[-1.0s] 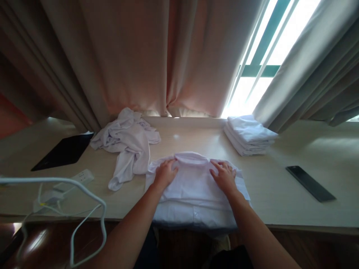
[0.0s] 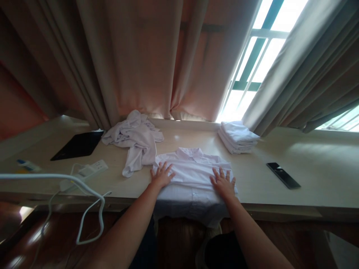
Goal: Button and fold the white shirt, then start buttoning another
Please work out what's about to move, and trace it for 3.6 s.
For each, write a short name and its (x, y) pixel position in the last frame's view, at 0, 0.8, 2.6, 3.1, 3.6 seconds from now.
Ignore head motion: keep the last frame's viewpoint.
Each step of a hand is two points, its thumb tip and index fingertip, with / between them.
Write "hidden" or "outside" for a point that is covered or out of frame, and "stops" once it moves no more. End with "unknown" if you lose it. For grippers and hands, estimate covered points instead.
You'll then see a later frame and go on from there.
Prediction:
white button-up shirt: (192, 187) (195, 174) (196, 166) (194, 177) (194, 184)
left hand: (175, 173)/(172, 165) (180, 151)/(178, 145) (158, 177)/(161, 183) (153, 213)/(148, 216) (150, 214)/(149, 214)
right hand: (213, 178)/(216, 170) (209, 153)/(212, 148) unknown

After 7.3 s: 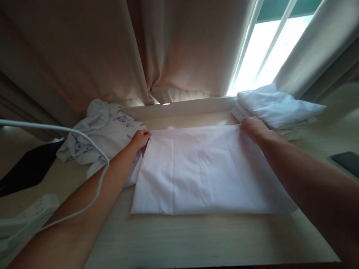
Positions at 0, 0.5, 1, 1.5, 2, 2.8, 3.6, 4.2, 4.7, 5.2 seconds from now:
white button-up shirt: (205, 170) (205, 178) (205, 178) (205, 178) (205, 178) (205, 178) (205, 178) (215, 186) (217, 185) (206, 197)
left hand: (152, 135)/(151, 136) (177, 171)/(178, 159) (163, 208)/(166, 187) outside/(200, 252) (163, 243)/(166, 214) (145, 223)/(145, 200) (93, 249)/(109, 224) (96, 264)/(110, 259) (118, 262)/outside unknown
right hand: (243, 121)/(250, 128) (223, 168)/(229, 151) (238, 205)/(244, 182) outside/(202, 244) outside/(278, 238) (266, 226)/(271, 196) outside/(215, 229) outside outside outside

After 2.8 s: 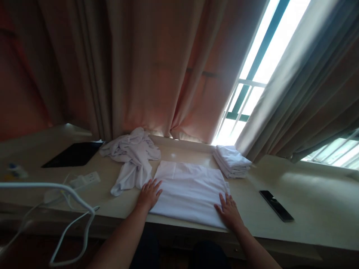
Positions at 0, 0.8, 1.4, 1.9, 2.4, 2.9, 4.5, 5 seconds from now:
white button-up shirt: (190, 193) (190, 193) (196, 197) (197, 196) (189, 203) (182, 196) (196, 189) (197, 191)
left hand: (162, 191)/(163, 182) (141, 192)/(145, 187) (147, 193)/(145, 201) (154, 196)/(153, 210) unknown
right hand: (216, 206)/(222, 195) (194, 207)/(194, 193) (160, 236)/(151, 218) (167, 238)/(159, 225) (164, 249)/(156, 225) (168, 238)/(167, 219) (251, 215)/(236, 204) (256, 218)/(242, 210)

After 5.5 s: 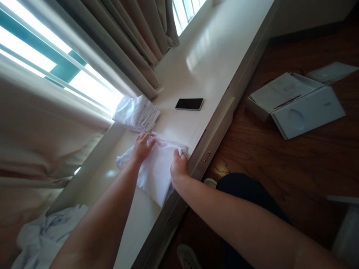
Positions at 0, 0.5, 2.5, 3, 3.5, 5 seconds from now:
white button-up shirt: (154, 166) (157, 166) (158, 163) (151, 176) (115, 219) (119, 224)
left hand: (156, 140)/(155, 136) (162, 144)/(164, 143) (147, 146)/(142, 150) (122, 178)/(119, 190) outside/(127, 267) outside/(109, 268)
right hand: (177, 149)/(172, 150) (178, 144)/(173, 143) (171, 146)/(170, 145) (163, 162)/(165, 159) (122, 208)/(128, 214) (144, 211)/(153, 205)

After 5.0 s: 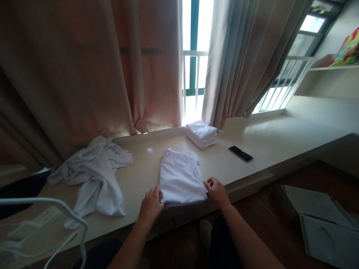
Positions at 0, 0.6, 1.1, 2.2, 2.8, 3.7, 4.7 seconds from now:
white button-up shirt: (181, 178) (182, 175) (183, 173) (186, 173) stops
left hand: (161, 202)/(161, 196) (159, 202)/(163, 195) (162, 200)/(165, 194) (180, 186)/(177, 176) (184, 163)/(179, 156) (180, 158)/(178, 152) (155, 173)/(155, 165)
right hand: (204, 183)/(207, 185) (198, 168)/(200, 172) (196, 165)/(201, 164) (187, 177)/(189, 167) (188, 176)/(190, 165) (187, 176)/(188, 166) (177, 186)/(177, 172)

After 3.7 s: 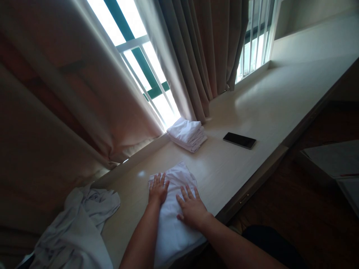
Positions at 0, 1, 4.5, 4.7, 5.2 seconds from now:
white button-up shirt: (175, 211) (175, 211) outside (135, 266) (142, 245)
left hand: (167, 184)/(163, 175) (141, 220)/(139, 208) outside outside (111, 260)/(121, 249)
right hand: (176, 218)/(176, 196) (169, 235)/(165, 211) outside outside/(164, 266) (158, 230)/(170, 239)

